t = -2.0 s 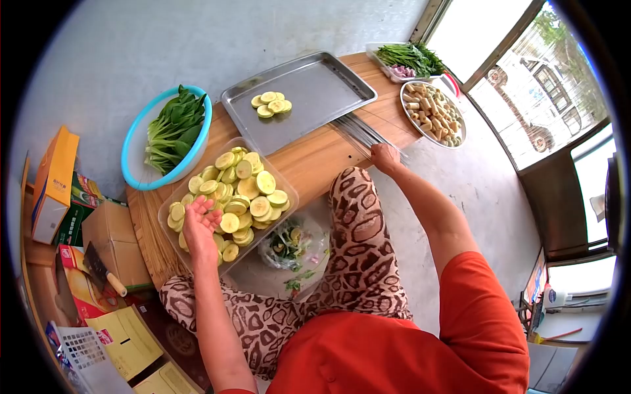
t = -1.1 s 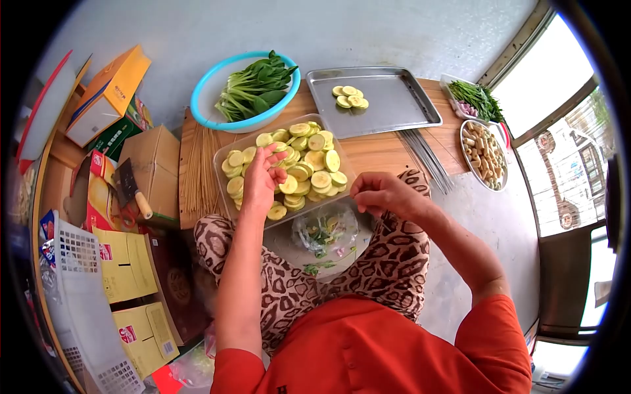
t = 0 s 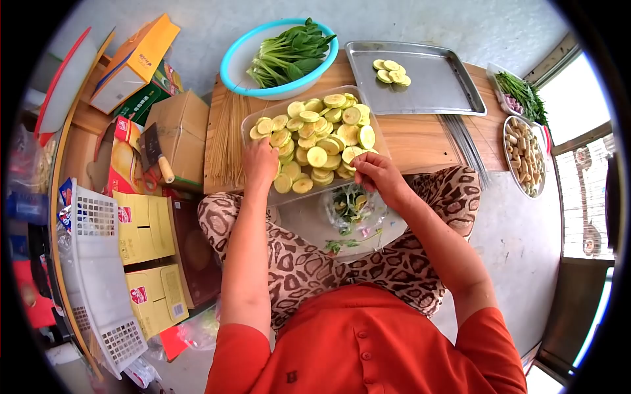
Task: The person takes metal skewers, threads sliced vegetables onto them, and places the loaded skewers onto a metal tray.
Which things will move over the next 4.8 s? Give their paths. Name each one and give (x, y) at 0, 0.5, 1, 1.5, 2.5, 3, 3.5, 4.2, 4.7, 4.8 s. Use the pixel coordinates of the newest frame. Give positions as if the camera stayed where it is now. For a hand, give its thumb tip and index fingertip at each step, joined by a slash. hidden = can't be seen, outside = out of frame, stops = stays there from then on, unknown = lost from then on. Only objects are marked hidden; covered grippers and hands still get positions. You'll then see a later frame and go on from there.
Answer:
thin metal skewer: (354, 165) (351, 174) (345, 177) (329, 187) (323, 184) (321, 184) (315, 180) (316, 169) (318, 167) (312, 172)
pale round zucchini slice: hidden hidden (264, 151) (280, 137) (285, 136) (285, 137) (289, 136) (301, 138) (304, 137) (294, 135)
left hand: (276, 148)/(269, 141) (272, 156)/(263, 147) (277, 157)/(266, 148) (266, 129)/(290, 127) (271, 129)/(296, 125) (271, 128)/(296, 126) (273, 128)/(298, 126) (286, 130)/(310, 129) (287, 129)/(313, 127) (280, 128)/(305, 124)
right hand: (357, 162)/(356, 168) (352, 174)/(352, 181) (347, 177)/(348, 184) (333, 185)/(327, 192) (327, 181)/(320, 187) (324, 182)/(318, 188) (319, 179)/(312, 186) (317, 166)/(314, 173) (318, 157)/(313, 165) (316, 163)/(312, 171)

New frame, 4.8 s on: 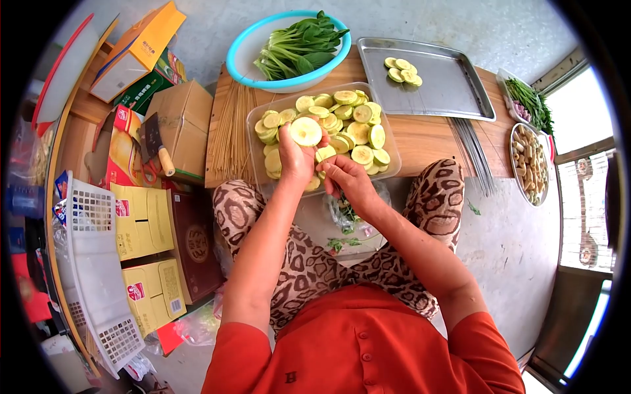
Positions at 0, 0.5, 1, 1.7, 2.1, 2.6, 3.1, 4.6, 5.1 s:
thin metal skewer: (323, 171) (347, 161) (366, 163) (352, 182) (339, 191) (341, 188) (337, 190) hidden (335, 191)
pale round zucchini slice: (306, 132) (340, 132) (363, 133) (339, 157) (323, 174) (326, 170) (322, 172) hidden (320, 174)
small round zucchini slice: hidden hidden (264, 134) (283, 137) (281, 133) (287, 124) (289, 127) (282, 127) (281, 127)
left hand: (290, 123)/(317, 120) (284, 116)/(306, 117) (270, 137)/(264, 133) (270, 128)/(294, 125) (271, 124)/(294, 123) (269, 121)/(285, 111) (274, 119)/(282, 114) (266, 121)/(280, 111) (265, 121)/(280, 112)
right hand: (328, 162)/(323, 171) (348, 152)/(342, 158) (372, 152)/(364, 159) (354, 172)/(349, 181) (340, 189)/(338, 198) stops

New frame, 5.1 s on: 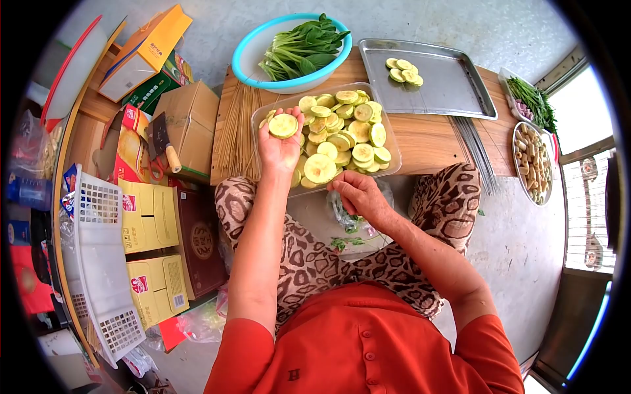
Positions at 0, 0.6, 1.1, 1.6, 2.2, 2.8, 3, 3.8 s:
thin metal skewer: (333, 185) (332, 187) (333, 184) (330, 178) (325, 174) (321, 177) (321, 177) (324, 170)
pale round zucchini slice: (319, 168) (319, 169) (319, 166) (318, 158) (313, 153) (307, 157) (308, 157) (311, 149)
small round zucchini slice: (283, 125) (286, 126) (289, 125) (297, 125) (298, 125) (279, 126) (281, 126) (296, 127)
left hand: (268, 119)/(281, 110) (272, 120)/(285, 110) (277, 119)/(288, 109) (283, 119)/(297, 109) (281, 118)/(299, 109) (264, 120)/(277, 107) (266, 120)/(278, 106) (282, 121)/(297, 109)
right hand: (335, 184)/(332, 192) (335, 185)/(330, 194) (334, 181)/(328, 190) (333, 174)/(327, 183) (326, 170)/(320, 177) (325, 176)/(318, 182) (325, 176)/(318, 183) (327, 167)/(321, 173)

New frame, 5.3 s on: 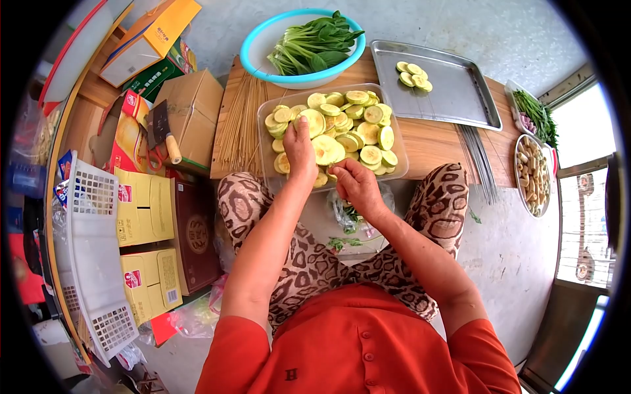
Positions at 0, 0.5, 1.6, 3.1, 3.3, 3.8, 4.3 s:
thin metal skewer: (334, 171) (335, 167) (437, 94) hidden hidden hidden hidden
pale round zucchini slice: (324, 150) (319, 146) (431, 78) stops
small round zucchini slice: (312, 123) (305, 121) (426, 69) stops
thin metal skewer: hidden hidden hidden (481, 166) (488, 169) (484, 128) (391, 147)
left hand: (300, 117)/(309, 123) (293, 116)/(302, 117) (318, 111)/(328, 112) (323, 118)/(332, 118) (318, 116)/(328, 116) (287, 114)/(296, 112) (276, 119)/(280, 117)
right hand: (335, 168)/(332, 174) (335, 166)/(333, 173) (438, 94)/(435, 97) (480, 172)/(477, 172) (484, 178)/(482, 177) (485, 135)/(479, 130) (395, 145)/(392, 147)

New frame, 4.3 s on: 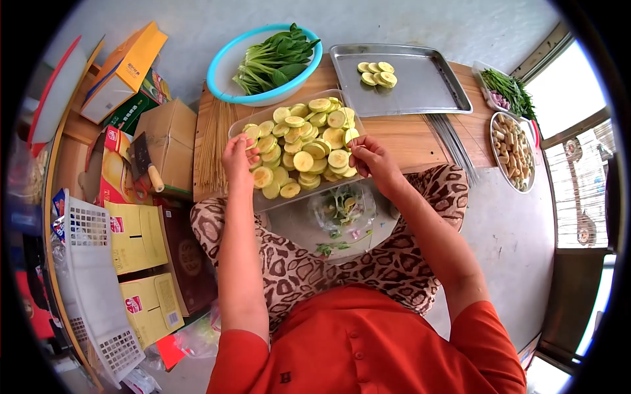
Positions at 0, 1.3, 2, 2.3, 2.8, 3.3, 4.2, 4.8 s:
thin metal skewer: (352, 148) (334, 177) (321, 189) (320, 189) (320, 194) (312, 190) (295, 181) (299, 176)
large yellowish zucchini slice: hidden (257, 133) (256, 141) (257, 142) (262, 143) (270, 143) (262, 143) (275, 143)
left hand: (243, 138)/(246, 136) (241, 130)/(248, 131) (241, 134)/(259, 128) (240, 134)/(259, 128) (243, 133)/(266, 129) (250, 133)/(275, 130) (233, 136)/(264, 127) (248, 128)/(282, 129)
right hand: (355, 145)/(352, 148) (334, 179)/(334, 184) (327, 189)/(323, 193) (326, 189)/(323, 194) (322, 193)/(319, 197) (314, 193)/(313, 198) (302, 183)/(295, 184) (303, 177)/(297, 179)

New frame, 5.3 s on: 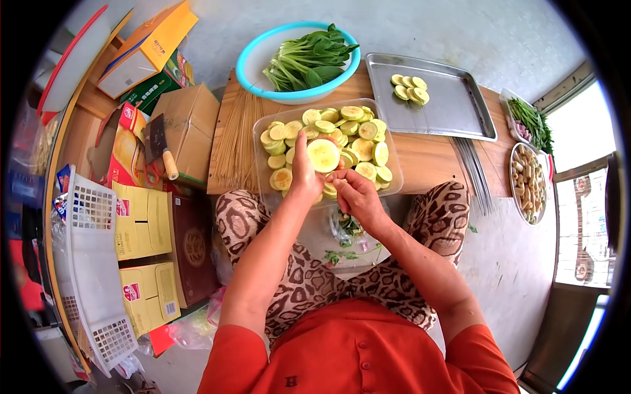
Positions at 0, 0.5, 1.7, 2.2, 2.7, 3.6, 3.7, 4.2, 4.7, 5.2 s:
thin metal skewer: (338, 183) (413, 168) (420, 183) (413, 181) (390, 183) (347, 201) (347, 202) (348, 201) (345, 200) (340, 198)
large yellowish zucchini slice: (322, 156) (411, 132) (416, 144) (406, 147) (377, 154) (328, 180) (328, 181) (328, 180) (327, 179) (324, 175)
round zucchini slice: hidden hidden (290, 179) (290, 145) (286, 138) (291, 140) (290, 139) (290, 139) (293, 140) (299, 142)
left hand: (300, 132)/(330, 142) (290, 132)/(310, 135) (295, 187)/(290, 166) (276, 135)/(299, 135) (273, 133)/(298, 130) (277, 139)/(295, 128) (276, 139)/(293, 128) (278, 140)/(294, 126) (281, 140)/(296, 126) (287, 141)/(302, 129)
right hand: (337, 181)/(330, 183) (415, 154)/(406, 154) (422, 165)/(414, 164) (414, 166)/(403, 167) (391, 177)/(382, 181) (350, 202)/(342, 204) (350, 202)/(341, 204) (351, 201)/(342, 206) (348, 199)/(340, 205) (342, 197)/(334, 201)

